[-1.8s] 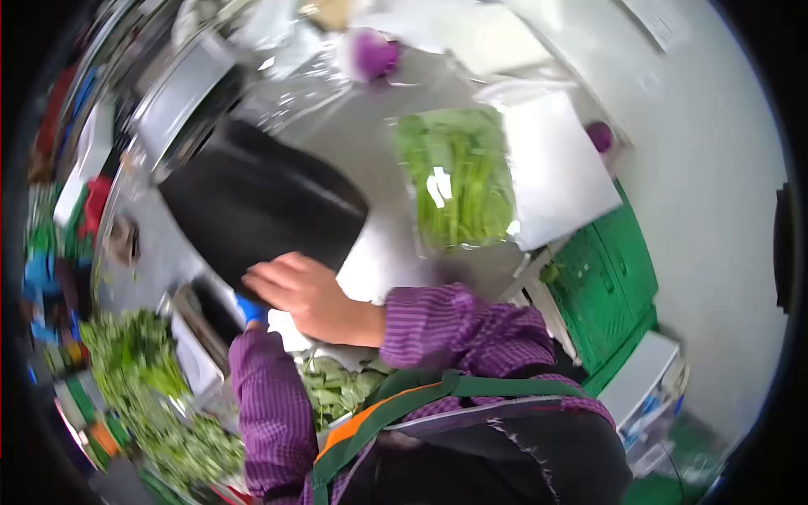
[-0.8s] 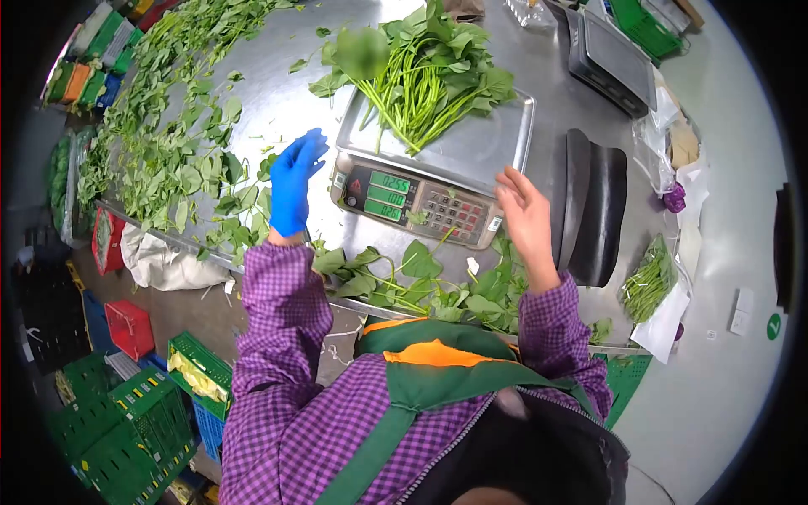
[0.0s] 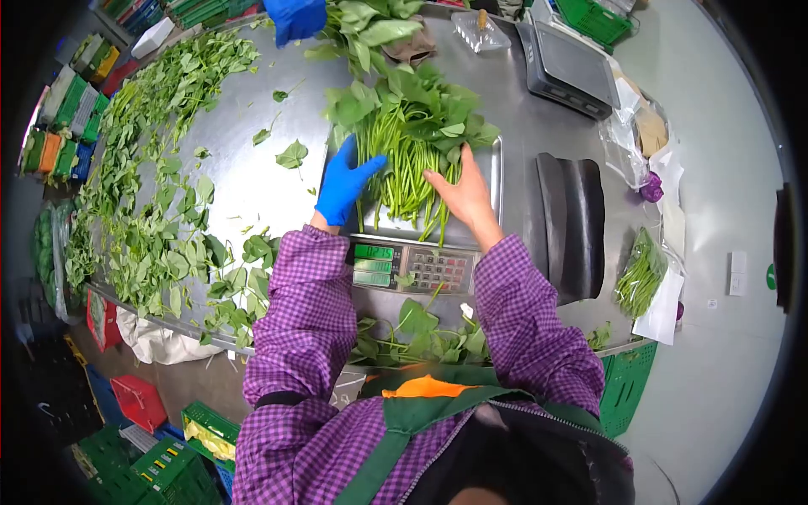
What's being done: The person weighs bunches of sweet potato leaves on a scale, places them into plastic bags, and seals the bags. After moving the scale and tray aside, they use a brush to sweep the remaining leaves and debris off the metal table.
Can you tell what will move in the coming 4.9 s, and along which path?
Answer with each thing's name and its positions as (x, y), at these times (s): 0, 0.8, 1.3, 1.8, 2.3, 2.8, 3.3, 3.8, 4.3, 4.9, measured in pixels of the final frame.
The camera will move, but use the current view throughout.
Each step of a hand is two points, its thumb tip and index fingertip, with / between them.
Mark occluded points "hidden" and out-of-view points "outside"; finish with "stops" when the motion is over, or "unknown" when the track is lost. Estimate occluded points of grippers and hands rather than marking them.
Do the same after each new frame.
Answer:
bunch of sweet potato leaves: (410, 141) (404, 153) (404, 153) (404, 153) (404, 153) (403, 133) (517, 180) (589, 240) (629, 244) (585, 228)
left hand: (378, 159)/(360, 135) (305, 201)/(304, 186) (292, 207)/(293, 191) (319, 192)/(316, 174) (334, 164)/(340, 165) (390, 147)/(389, 140) (488, 189)/(495, 179) (555, 246)/(553, 233) (573, 274)/(592, 255) (546, 248)/(541, 235)
right hand: (431, 175)/(469, 143) (494, 230)/(501, 212) (490, 235)/(493, 221) (480, 238)/(483, 224) (477, 206)/(479, 200) (427, 156)/(421, 154) (526, 201)/(507, 186) (578, 264)/(559, 241) (602, 274)/(605, 260) (593, 258)/(595, 246)

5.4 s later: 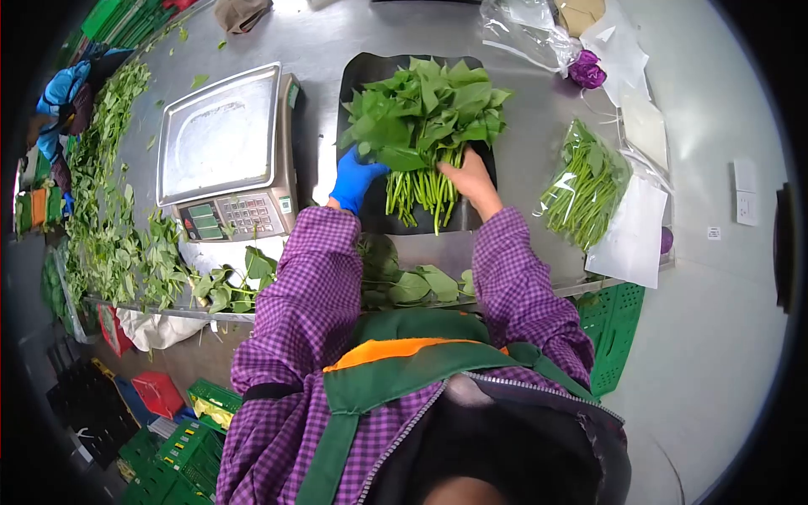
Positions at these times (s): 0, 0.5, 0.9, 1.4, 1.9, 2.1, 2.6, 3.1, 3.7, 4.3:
black flexible plastic sheet: (410, 177) (410, 177) (410, 177) (410, 177) (410, 177) (410, 177) (410, 159) (436, 139) (465, 160) (428, 212)
bunch of sweet potato leaves: (423, 133) (423, 127) (426, 129) (426, 130) (428, 129) (428, 127) (424, 131) (439, 121) (467, 190) (443, 190)
left hand: (387, 165)/(379, 142) (371, 166)/(375, 142) (397, 168)/(376, 140) (389, 159)/(373, 132) (422, 164)/(393, 137) (421, 159)/(397, 136) (385, 184)/(349, 149) (437, 158)/(382, 110) (442, 220)/(451, 155) (419, 213)/(420, 216)
right hand: (440, 163)/(453, 146) (400, 181)/(408, 177) (402, 199)/(402, 200) (446, 206)/(456, 196) (455, 173)/(463, 171) (459, 163)/(464, 163) (477, 159)/(475, 148) (484, 152)/(486, 152) (450, 179)/(450, 151) (465, 201)/(469, 149)

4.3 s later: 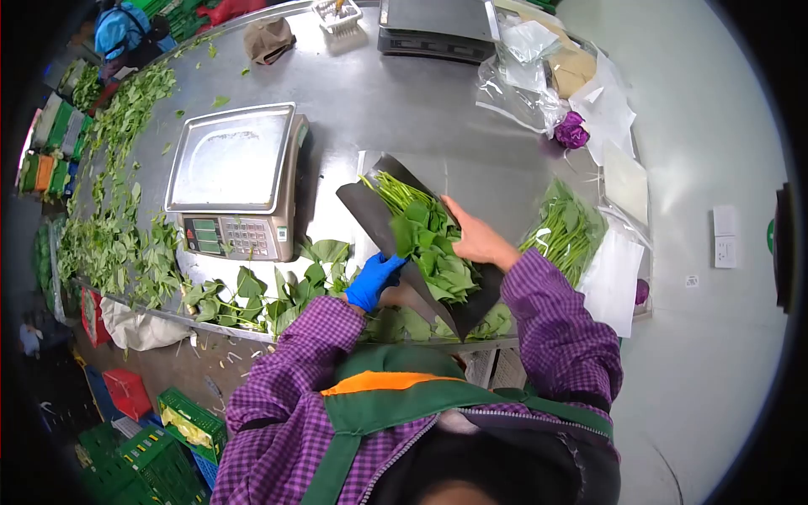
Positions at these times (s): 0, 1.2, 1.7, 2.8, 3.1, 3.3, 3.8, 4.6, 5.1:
black flexible plastic sheet: (407, 252) (460, 326) (448, 321) (393, 274) (394, 281) (398, 280) (398, 284) (381, 270) (360, 304)
bunch of sweet potato leaves: (425, 237) (485, 334) (470, 327) (404, 263) (399, 266) (394, 267) (395, 258) (384, 253) (359, 284)
clear plastic bag: (410, 183) (410, 183) (448, 210) (423, 193) (413, 201) (411, 207) (405, 216) (385, 244) (358, 288)
white adhesive backing strip: hidden (457, 248) hidden hidden hidden hidden hidden hidden (337, 211)
left hand: (401, 255)/(402, 258) (426, 236)/(426, 214) (432, 233)/(429, 225) (384, 242)/(375, 221) (374, 248)/(369, 226) (375, 254)/(374, 243) (354, 281)/(363, 271) (331, 308)/(336, 301) (275, 212)/(288, 168)
right hand: (442, 248)/(451, 202) (444, 380)/(494, 361) (442, 383)/(484, 357) (430, 280)/(455, 263) (444, 260)/(446, 257) (437, 278)/(439, 279) (432, 298)/(438, 298) (406, 326)/(410, 326) (476, 306)/(455, 319)

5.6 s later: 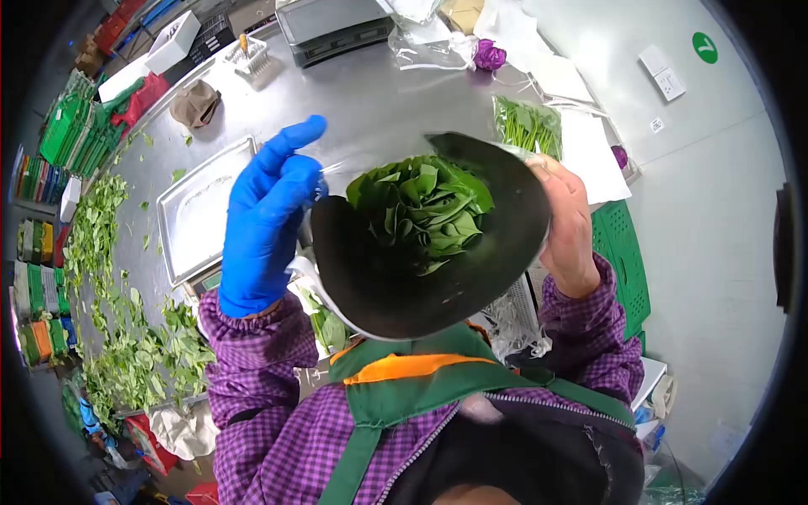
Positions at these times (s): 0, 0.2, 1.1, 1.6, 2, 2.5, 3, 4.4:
black flexible plastic sheet: (429, 271) (424, 272) (446, 228) (462, 182) (578, 91) (437, 89) stops
bunch of sweet potato leaves: (419, 208) (431, 220) (422, 224) (435, 194) (424, 242) (410, 244) (433, 244) (461, 247)
clear plastic bag: (417, 189) (425, 198) (428, 246) (425, 230) (431, 229) (418, 260) (449, 262) (464, 253)
white adhesive backing strip: hidden hidden hidden (429, 222) (442, 216) (484, 285) (511, 332) (492, 328)
left hand: (319, 165)/(323, 130) (342, 180)/(341, 146) (382, 270)/(351, 187) (407, 278)/(369, 187) (415, 269)/(379, 189) (403, 319)/(402, 290) (404, 270)/(407, 258) (434, 209)/(438, 203)
right hand: (525, 164)/(510, 186) (526, 178)/(510, 197) (521, 193)/(508, 206) (498, 206)/(496, 190) unknown

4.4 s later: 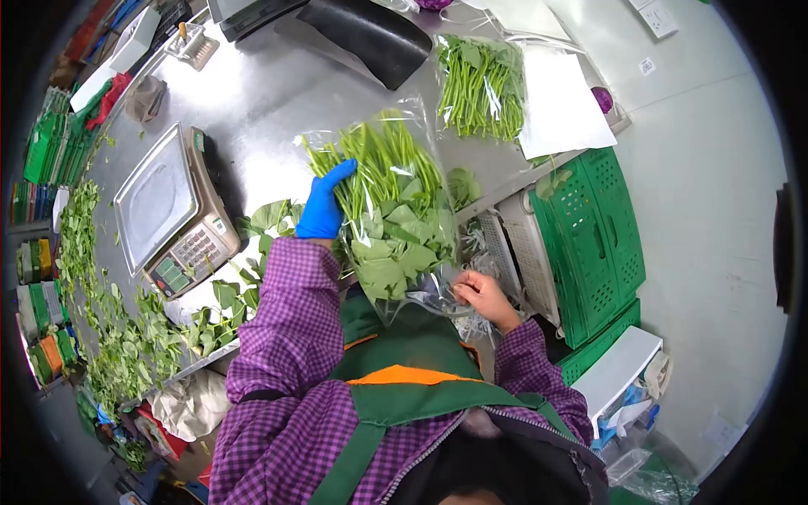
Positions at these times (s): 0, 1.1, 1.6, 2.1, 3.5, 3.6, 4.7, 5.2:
bunch of sweet potato leaves: (385, 208) (399, 200) (401, 217) (398, 217) (391, 217) (389, 216) (381, 212) (375, 218)
clear plastic bag: (389, 215) (412, 227) (418, 244) (412, 247) (391, 217) (389, 216) (381, 212) (375, 218)
white adhesive backing strip: (427, 303) (452, 305) (465, 309) (461, 319) hidden hidden hidden hidden
left hand: (344, 168)/(354, 159) (398, 299)/(406, 299) (398, 318)/(409, 317) (378, 324)/(389, 325) (335, 267)/(342, 277) (334, 266)/(340, 277) (356, 286)/(333, 244) (326, 246)/(340, 216)
right hand: (456, 286)/(455, 288) (492, 266)/(492, 255) (429, 340)/(427, 328) (494, 363)/(495, 356) (463, 229)/(459, 245) (459, 228)/(457, 246) (447, 233)/(427, 207) (455, 141)/(442, 160)

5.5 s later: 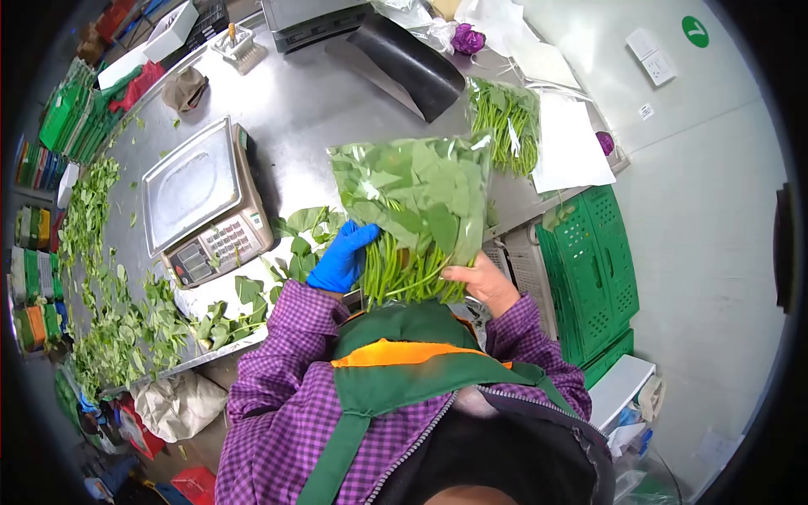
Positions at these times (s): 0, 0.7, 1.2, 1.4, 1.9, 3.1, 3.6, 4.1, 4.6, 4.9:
bunch of sweet potato leaves: (412, 217) (395, 246) (382, 245) (385, 246) (421, 251) (410, 251) stops
clear plastic bag: (412, 217) (395, 246) (382, 247) (384, 249) (447, 244) (422, 258) (417, 261) (409, 256) stops
left hand: (372, 229)/(383, 209) (348, 268)/(342, 228) (324, 266)/(327, 263) (315, 260)/(320, 257) (484, 161)/(490, 153) (407, 199)/(408, 203) (406, 199)/(405, 203) stops
right hand: (447, 272)/(440, 236) (456, 238)/(448, 230) (433, 275)/(435, 272) (443, 269)/(443, 269) (470, 328)/(479, 304) (460, 294)/(457, 274) (441, 274)/(452, 248) (433, 261)/(440, 241) (431, 252)/(439, 234) (431, 267)/(434, 258)

